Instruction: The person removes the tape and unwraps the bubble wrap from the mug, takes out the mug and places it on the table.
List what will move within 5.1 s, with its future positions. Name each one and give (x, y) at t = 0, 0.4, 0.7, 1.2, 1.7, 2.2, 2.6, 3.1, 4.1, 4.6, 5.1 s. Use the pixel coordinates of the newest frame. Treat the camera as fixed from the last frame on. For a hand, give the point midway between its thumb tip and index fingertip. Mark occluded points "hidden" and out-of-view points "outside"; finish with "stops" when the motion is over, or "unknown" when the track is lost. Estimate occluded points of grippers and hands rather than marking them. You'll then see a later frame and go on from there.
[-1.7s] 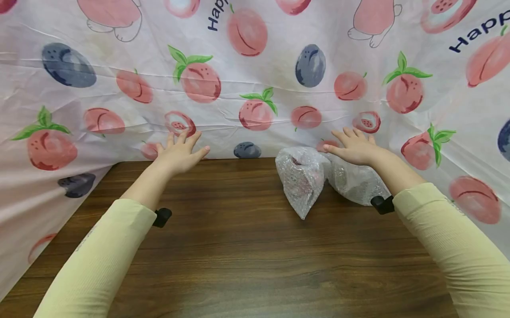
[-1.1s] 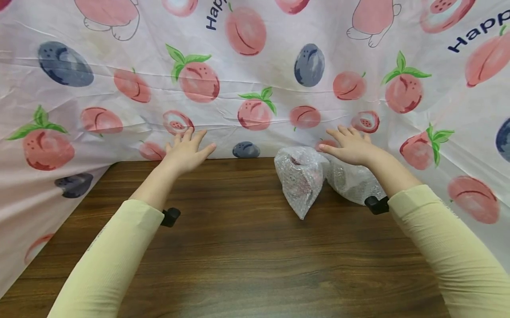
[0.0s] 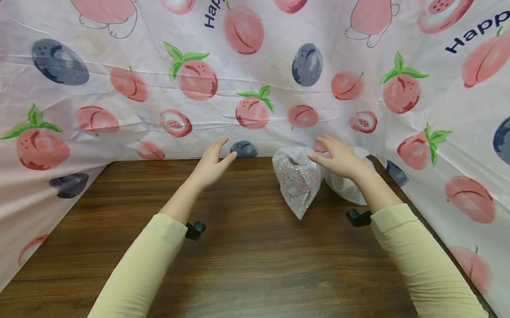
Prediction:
left hand: (223, 145) (231, 149) (237, 150) (247, 156) (261, 162) (269, 163) (272, 165) (274, 166) (275, 167) (273, 167) (270, 165)

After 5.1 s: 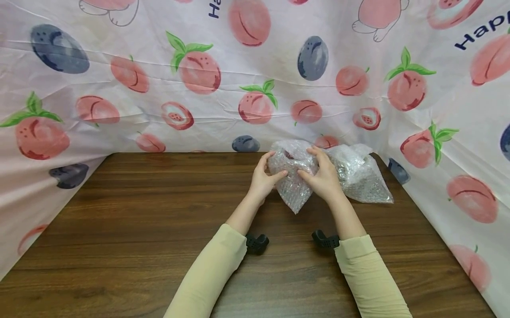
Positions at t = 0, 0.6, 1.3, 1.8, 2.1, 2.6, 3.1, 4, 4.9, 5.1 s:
clear bubble wrap sheet: (292, 175) (283, 177) (274, 184) (268, 192) (266, 199) stops
pink patterned mug: (291, 168) (281, 169) (272, 175) (266, 183) (264, 189) stops
left hand: (272, 161) (262, 162) (252, 167) (246, 175) (244, 181) stops
right hand: (294, 161) (284, 163) (274, 169) (268, 177) (267, 184) (266, 187) (264, 186) (276, 178) (273, 190) (271, 192)

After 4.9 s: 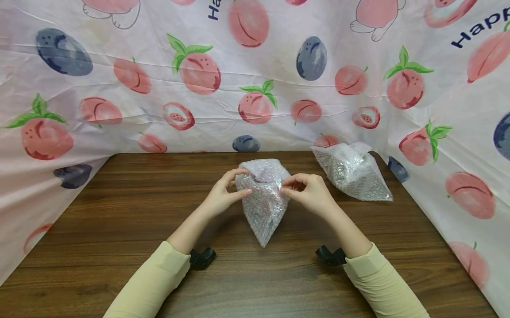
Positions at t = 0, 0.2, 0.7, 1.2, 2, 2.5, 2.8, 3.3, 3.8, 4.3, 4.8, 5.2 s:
right hand: (272, 188) (271, 190) (269, 193) (271, 194) (275, 187) (278, 176) (276, 175) (263, 186) (260, 191) (262, 188) (265, 187) (279, 184)

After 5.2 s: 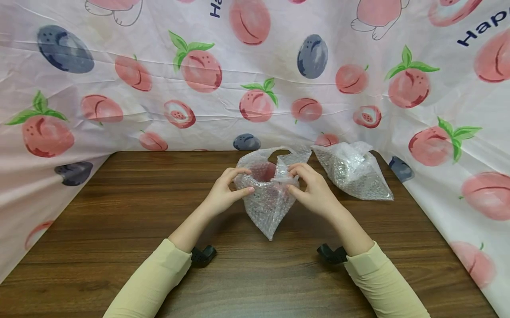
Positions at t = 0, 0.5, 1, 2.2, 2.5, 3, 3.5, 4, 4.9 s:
clear bubble wrap sheet: (269, 196) (272, 196) (275, 196) (282, 202) stops
left hand: (244, 180) (244, 181) (243, 181) (244, 180) (243, 179) (241, 177) (239, 178) (237, 176) (232, 172)
right hand: (279, 183) (284, 181) (290, 176) (292, 201) (293, 208) (295, 214) (292, 209) stops

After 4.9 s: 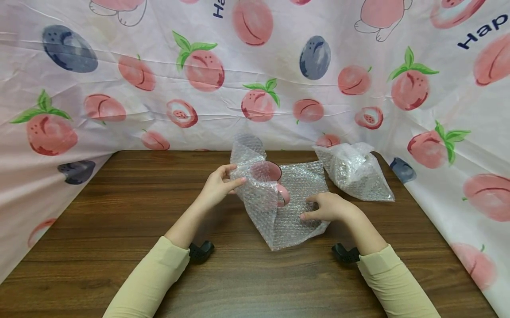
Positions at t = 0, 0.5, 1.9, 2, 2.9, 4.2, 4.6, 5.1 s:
left hand: (233, 172) (233, 175) (260, 178) (263, 180) (258, 181) (249, 172) (249, 170) (242, 167)

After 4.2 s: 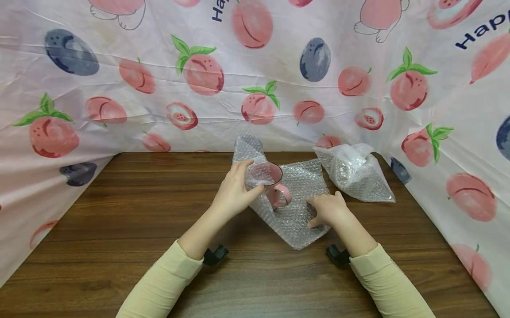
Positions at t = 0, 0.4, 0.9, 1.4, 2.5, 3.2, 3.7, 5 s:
clear bubble wrap sheet: (284, 204) (284, 203) (282, 200) (277, 196) (254, 199) (251, 199) (252, 204) (252, 209)
left hand: (249, 173) (249, 171) (243, 168) (233, 164) (203, 160) (183, 170) (187, 201) (194, 214)

